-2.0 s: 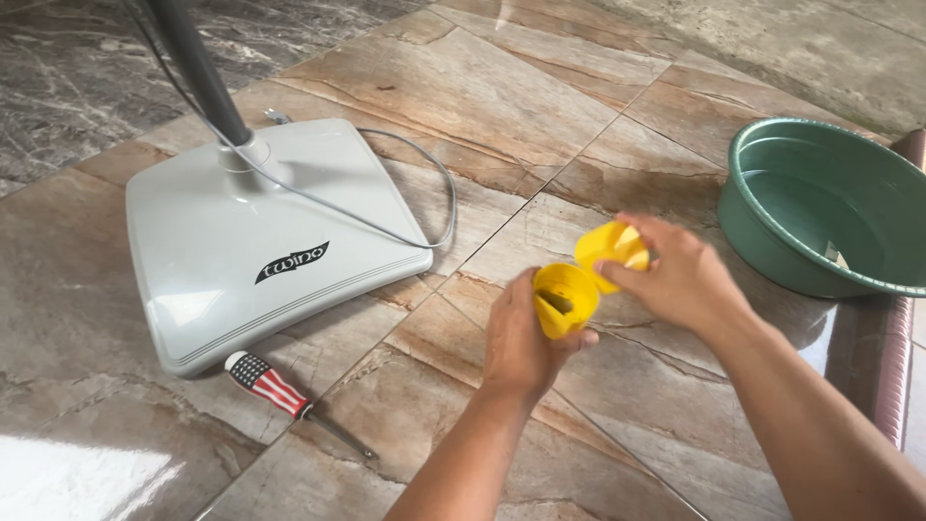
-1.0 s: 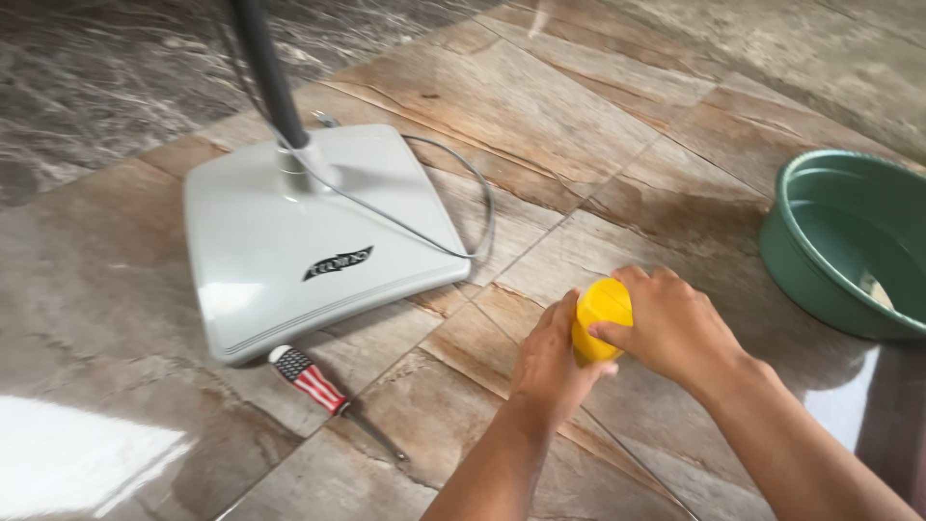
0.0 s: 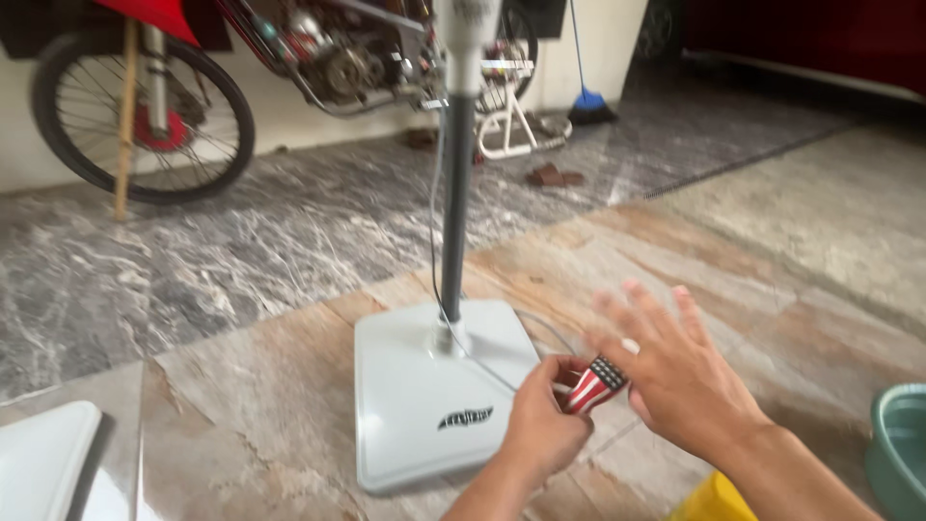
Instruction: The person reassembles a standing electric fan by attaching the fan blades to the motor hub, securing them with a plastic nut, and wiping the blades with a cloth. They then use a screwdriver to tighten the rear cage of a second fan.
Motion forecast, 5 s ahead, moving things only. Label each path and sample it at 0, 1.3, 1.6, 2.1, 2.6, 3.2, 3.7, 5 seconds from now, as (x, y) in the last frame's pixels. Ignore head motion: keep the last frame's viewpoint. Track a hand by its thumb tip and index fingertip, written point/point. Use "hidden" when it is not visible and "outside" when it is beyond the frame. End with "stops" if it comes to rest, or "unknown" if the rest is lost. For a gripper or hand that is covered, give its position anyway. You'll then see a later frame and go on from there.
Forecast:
screwdriver with stars-and-stripes handle: (583, 395) hidden hidden hidden hidden hidden hidden outside
white standing fan with black cage: (454, 232) (454, 232) (454, 232) outside outside outside outside outside

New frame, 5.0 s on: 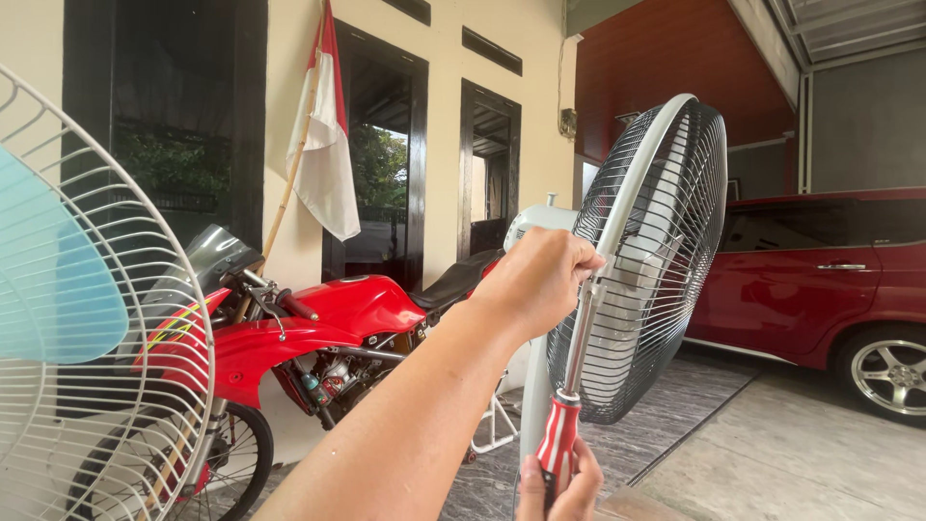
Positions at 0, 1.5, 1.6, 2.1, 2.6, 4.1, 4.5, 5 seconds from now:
left hand: (582, 266)/(597, 264) (611, 287)/(595, 257) (604, 283)/(593, 253) (605, 286)/(594, 253) (592, 284)/(579, 251) (607, 280)/(594, 254) (592, 279)/(581, 253) (598, 280)/(585, 251)
right hand: (535, 455)/(579, 438) (550, 436)/(600, 449) (549, 437)/(592, 448) (553, 442)/(539, 425) (547, 446)/(551, 427) (539, 442)/(568, 431) (533, 447)/(529, 409) (549, 426)/(580, 426)

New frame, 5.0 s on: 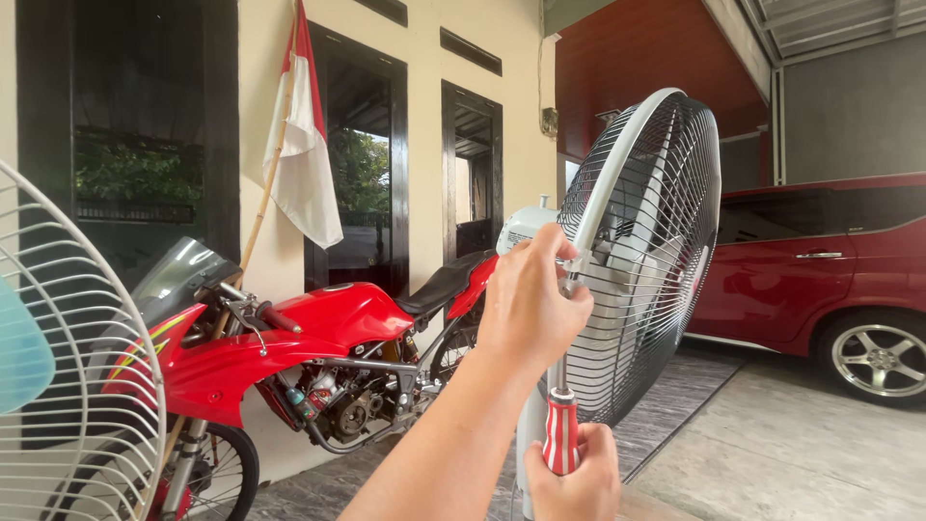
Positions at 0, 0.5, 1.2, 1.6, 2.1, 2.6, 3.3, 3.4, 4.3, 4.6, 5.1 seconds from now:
left hand: (582, 287)/(567, 257) (576, 287)/(549, 277) (573, 288)/(548, 285) (580, 291)/(554, 287) (577, 293)/(552, 285) (593, 303)/(560, 293) (584, 295)/(557, 287) (583, 296)/(556, 288) (582, 298)/(553, 290) stops
right hand: (538, 440)/(569, 439) (521, 442)/(536, 408) (518, 426)/(540, 430) (543, 443)/(563, 426) (521, 435)/(553, 412) (540, 414)/(563, 409) (525, 440)/(546, 406) (527, 436)/(552, 409) (550, 431)/(554, 404) (544, 430)/(555, 397) (535, 427)/(568, 413)

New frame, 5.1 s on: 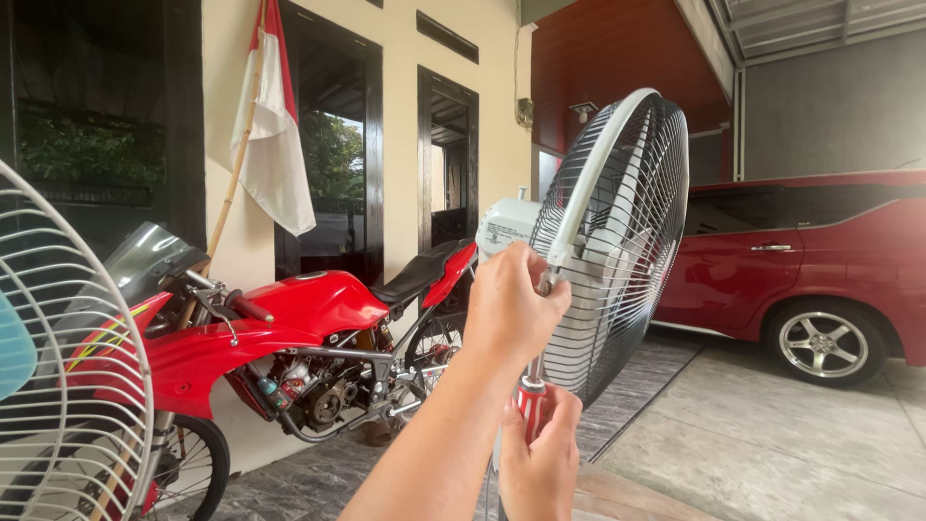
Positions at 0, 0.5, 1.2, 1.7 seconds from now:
screwdriver with stars-and-stripes handle: (531, 391) (520, 393) (557, 435) (604, 411)
left hand: (565, 281)/(536, 275) (556, 284)/(530, 274) (540, 288)/(522, 274) (547, 299)/(518, 269)
right hand: (511, 403)/(543, 390) (502, 403)/(528, 388) (540, 448)/(553, 433) (587, 420)/(598, 410)

